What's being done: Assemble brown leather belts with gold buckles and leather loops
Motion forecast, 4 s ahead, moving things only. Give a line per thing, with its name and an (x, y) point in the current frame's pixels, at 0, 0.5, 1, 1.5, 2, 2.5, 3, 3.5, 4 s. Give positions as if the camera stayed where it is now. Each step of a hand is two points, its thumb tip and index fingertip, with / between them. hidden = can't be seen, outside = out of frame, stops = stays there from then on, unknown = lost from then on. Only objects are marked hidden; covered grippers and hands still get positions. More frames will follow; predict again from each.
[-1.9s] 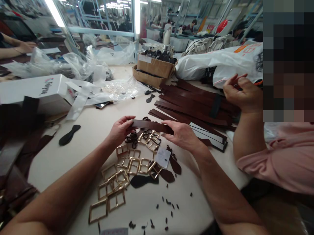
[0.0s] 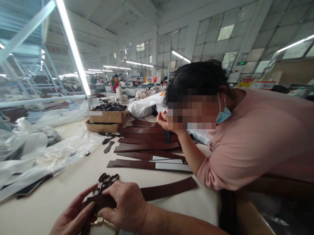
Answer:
brown leather belt strap: (146, 194) (149, 197) (146, 200) (160, 194) (158, 201) (153, 183) (153, 192) (151, 201) (151, 203)
small dark leather loop: hidden hidden hidden hidden hidden hidden (95, 187) (98, 188) (103, 193)
left hand: (92, 205)/(94, 188) (99, 204)/(100, 185) (101, 208)/(105, 207) (77, 196)/(78, 197) (93, 185)/(94, 185) (115, 178)/(116, 180) (95, 186)/(95, 188) (96, 187)/(97, 186) (100, 192)/(105, 187)
right hand: (95, 219)/(101, 197) (104, 204)/(109, 199) (103, 209)/(109, 205) (119, 183)/(122, 183) (118, 194)/(121, 195) (124, 175)/(127, 176) (119, 179)/(121, 179) (111, 192)/(114, 192) (109, 198)/(112, 197)

